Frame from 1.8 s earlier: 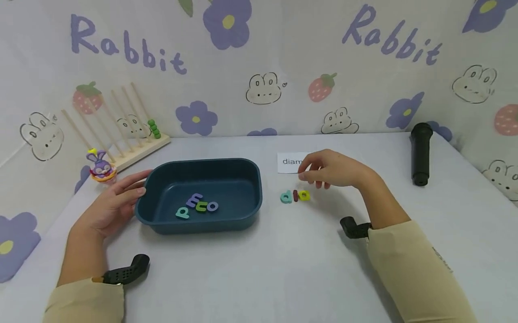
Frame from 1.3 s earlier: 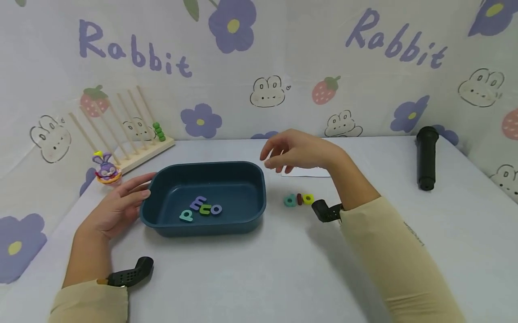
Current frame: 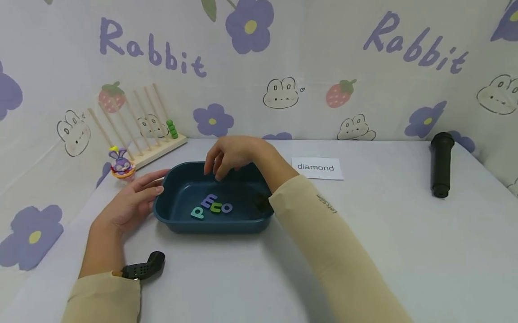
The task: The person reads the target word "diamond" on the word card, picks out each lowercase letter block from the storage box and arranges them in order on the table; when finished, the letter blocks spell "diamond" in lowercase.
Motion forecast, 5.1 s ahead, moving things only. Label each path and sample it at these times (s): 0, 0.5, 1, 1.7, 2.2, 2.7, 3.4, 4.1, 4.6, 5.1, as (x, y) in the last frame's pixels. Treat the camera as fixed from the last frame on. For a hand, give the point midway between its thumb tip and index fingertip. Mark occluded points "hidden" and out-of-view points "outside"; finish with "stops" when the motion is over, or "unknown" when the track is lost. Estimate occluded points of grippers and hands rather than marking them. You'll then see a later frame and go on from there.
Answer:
purple letter m block: (209, 201) (209, 201) (209, 201) (208, 201) (207, 195) (205, 188) (207, 167) (241, 169) (277, 171) (310, 179)
right hand: (220, 176) (217, 190) (223, 195) (222, 197) (222, 192) (221, 184) (222, 166) (254, 168) (287, 172) (315, 179)

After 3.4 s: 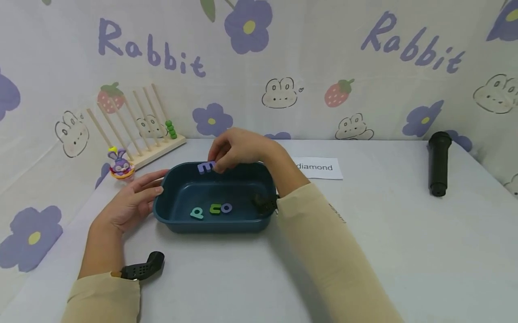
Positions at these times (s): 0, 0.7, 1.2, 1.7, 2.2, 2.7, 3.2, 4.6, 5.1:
purple letter m block: (206, 167) (240, 168) (276, 171) (309, 178) (331, 184) (335, 195) (333, 201) stops
right hand: (222, 166) (253, 168) (286, 172) (315, 178) (334, 184) (337, 193) (337, 198) (304, 163) (277, 157)

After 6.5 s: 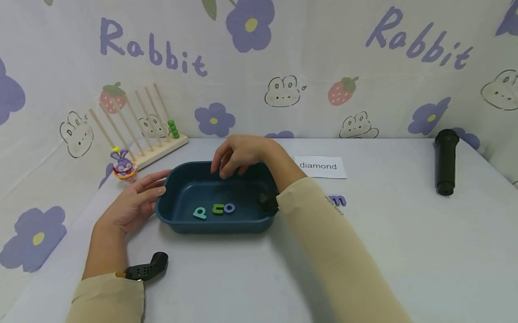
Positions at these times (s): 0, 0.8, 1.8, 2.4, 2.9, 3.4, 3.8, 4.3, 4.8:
purple letter o block: (229, 208) (229, 207) (222, 195) (221, 182) (238, 169) (260, 164) (292, 165) (335, 174) (351, 183)
right hand: (226, 173) (235, 200) (229, 194) (230, 182) (245, 171) (266, 166) (295, 166) (334, 176) (348, 184)

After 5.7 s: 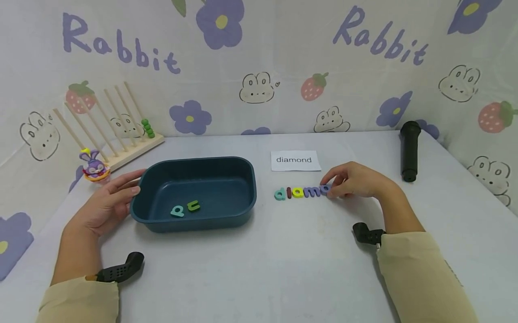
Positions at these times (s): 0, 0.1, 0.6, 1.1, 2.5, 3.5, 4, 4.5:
right hand: (323, 188) (323, 188) (323, 183) (298, 163) (202, 176) (200, 192) (201, 202) (203, 201)

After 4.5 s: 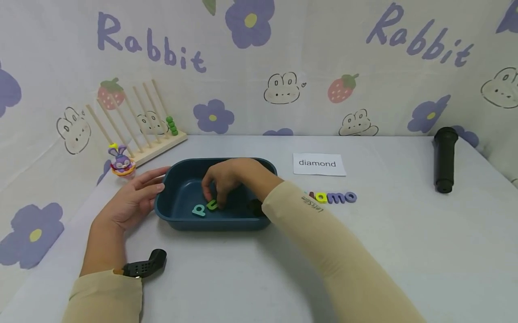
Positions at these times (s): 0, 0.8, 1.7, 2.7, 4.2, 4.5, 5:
green letter n block: (212, 205) (212, 191) (222, 163) (269, 158) (338, 167) (353, 175) (366, 184)
right hand: (224, 201) (225, 188) (232, 162) (273, 159) (337, 162) (350, 174) (363, 185)

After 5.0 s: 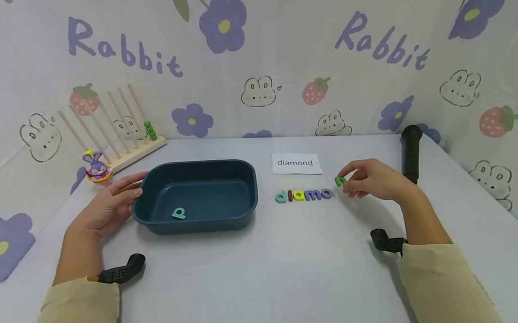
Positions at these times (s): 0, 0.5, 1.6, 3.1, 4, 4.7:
green letter n block: (340, 180) (338, 191) stops
right hand: (337, 181) (336, 189) (326, 170) (209, 163) (189, 189) (190, 210)

